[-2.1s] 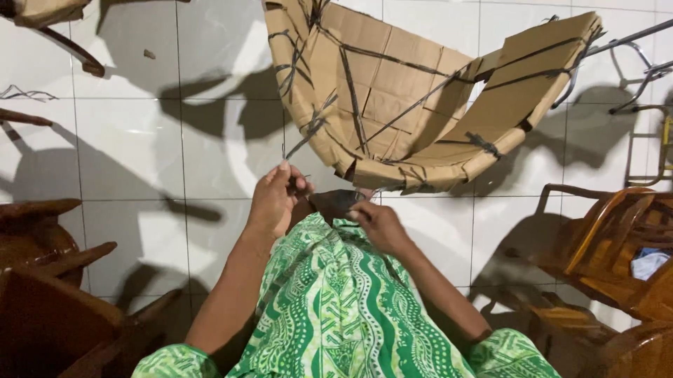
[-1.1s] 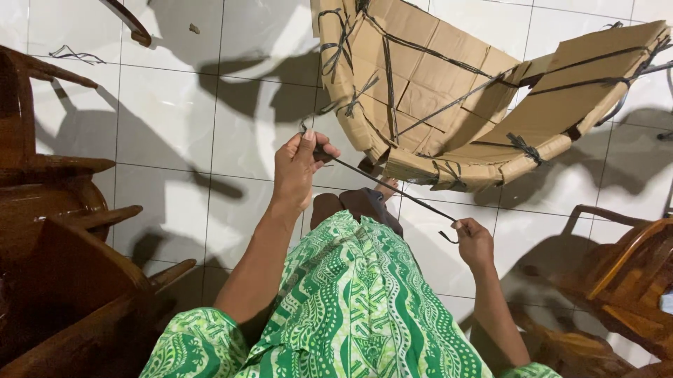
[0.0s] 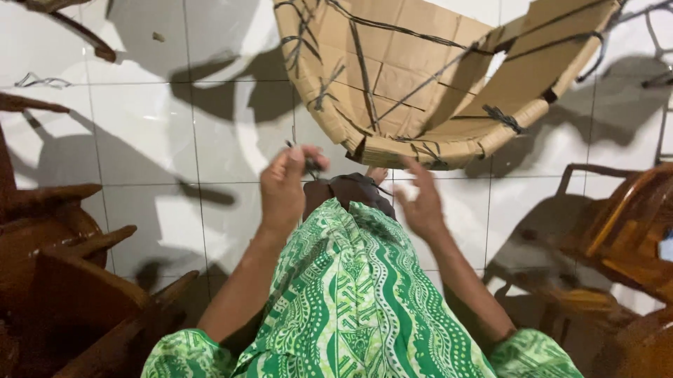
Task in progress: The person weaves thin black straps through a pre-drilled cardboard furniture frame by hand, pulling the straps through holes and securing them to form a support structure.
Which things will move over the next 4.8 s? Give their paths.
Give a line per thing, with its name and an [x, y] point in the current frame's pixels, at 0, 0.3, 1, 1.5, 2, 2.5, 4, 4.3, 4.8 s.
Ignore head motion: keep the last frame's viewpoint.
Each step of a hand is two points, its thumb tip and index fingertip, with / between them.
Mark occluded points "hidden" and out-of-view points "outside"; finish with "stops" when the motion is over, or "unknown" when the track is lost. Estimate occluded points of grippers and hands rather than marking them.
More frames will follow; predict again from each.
thin black strap: [313, 168] [342, 180] [397, 184] [395, 165] [385, 114] [395, 99] [292, 145] [349, 132] [348, 149]
left hand: [294, 147]/[316, 150] [333, 167]/[344, 172] [355, 173]/[355, 206] [357, 180]/[354, 181] [304, 204]/[308, 206] [317, 240]/[322, 244] [278, 148]/[286, 150] [312, 145]/[318, 148] [339, 149]/[342, 149]
right hand: [392, 189]/[404, 160] [349, 204]/[344, 178] [440, 188]/[439, 182] [436, 157]/[435, 149] [402, 111]/[399, 111] [361, 115]/[364, 116] [389, 121]/[394, 127] [370, 129]/[373, 135] [357, 152]/[365, 155]

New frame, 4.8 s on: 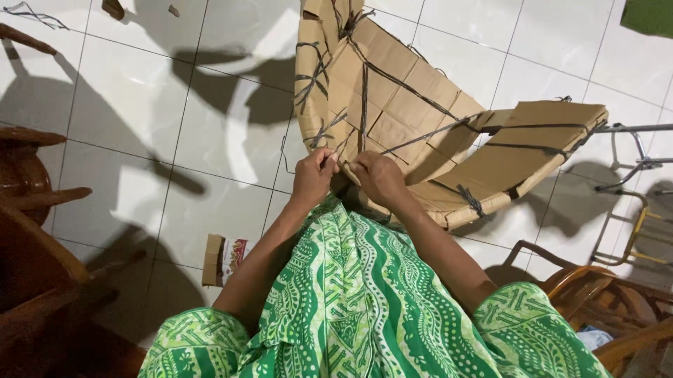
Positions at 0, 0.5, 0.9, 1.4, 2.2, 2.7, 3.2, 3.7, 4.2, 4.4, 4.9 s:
thin black strap: [343, 161] [344, 163] [348, 160] [337, 161] [328, 158] [330, 161] [333, 167] [334, 165] [339, 171] [339, 170] [348, 167]
left hand: [334, 158]/[337, 159] [337, 167]/[341, 165] [335, 164]/[339, 164] [333, 168]/[335, 167] [320, 152]/[323, 155] [317, 154]/[319, 145] [343, 179]/[329, 169] [337, 176]/[330, 179] [328, 180]/[323, 188] [329, 180]/[322, 189] [340, 167]/[343, 173]
right hand: [352, 166]/[358, 171] [352, 159]/[354, 163] [357, 157]/[360, 161] [342, 158]/[343, 159] [339, 167]/[332, 161] [336, 168]/[336, 171] [337, 171]/[337, 175] [338, 170]/[337, 174] [350, 161]/[348, 152] [344, 163]/[346, 157] [360, 170]/[362, 175]

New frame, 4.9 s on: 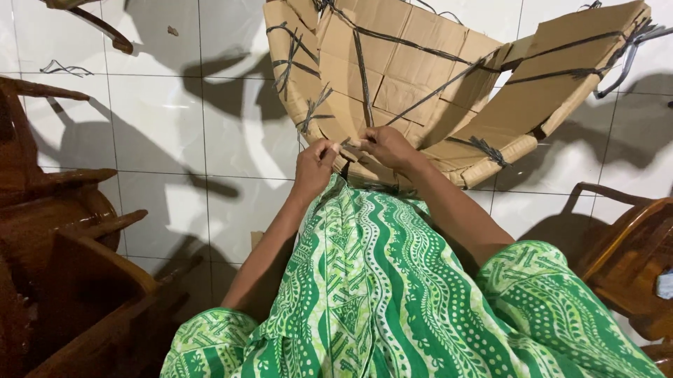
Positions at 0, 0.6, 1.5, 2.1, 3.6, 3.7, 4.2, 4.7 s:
thin black strap: [345, 144] [348, 137] [341, 134] [341, 130] [356, 135] stops
left hand: [334, 147]/[339, 152] [345, 146]/[346, 143] [339, 136]/[338, 137] [336, 134]/[328, 127] [339, 145]/[338, 121] [338, 143]/[337, 122] [344, 142]/[345, 141] [350, 143]/[344, 142]
right hand: [359, 145]/[364, 149] [359, 118]/[353, 124] [343, 131]/[343, 135] [340, 139]/[338, 130] [348, 138]/[348, 136] [349, 140]/[346, 138] [349, 139]/[356, 145] [349, 138]/[352, 143]

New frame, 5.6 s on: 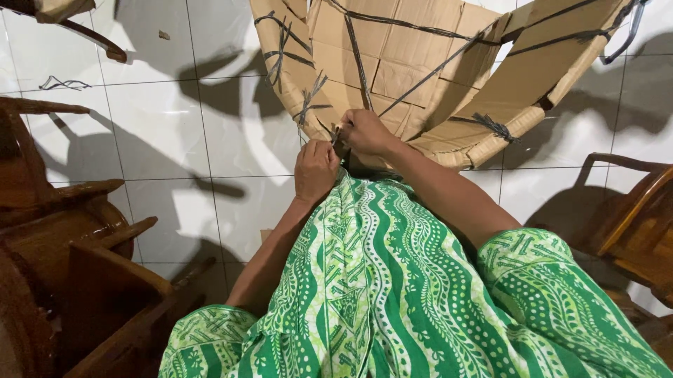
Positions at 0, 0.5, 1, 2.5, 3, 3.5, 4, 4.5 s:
thin black strap: [334, 135] [336, 135] [336, 135] [364, 110] stops
left hand: [331, 151]/[330, 150] [331, 156]/[330, 155] [316, 145]/[308, 140] [318, 208]/[307, 216] [364, 138]/[347, 149] [371, 141]/[346, 140] [354, 201]/[343, 196] [261, 225]/[255, 229]
right hand: [340, 127]/[344, 131] [340, 124]/[346, 128] [333, 146]/[345, 130] [373, 138]/[387, 114] [407, 156]/[401, 131] [401, 163]/[401, 144] [436, 166]/[429, 140] [453, 168]/[442, 142]

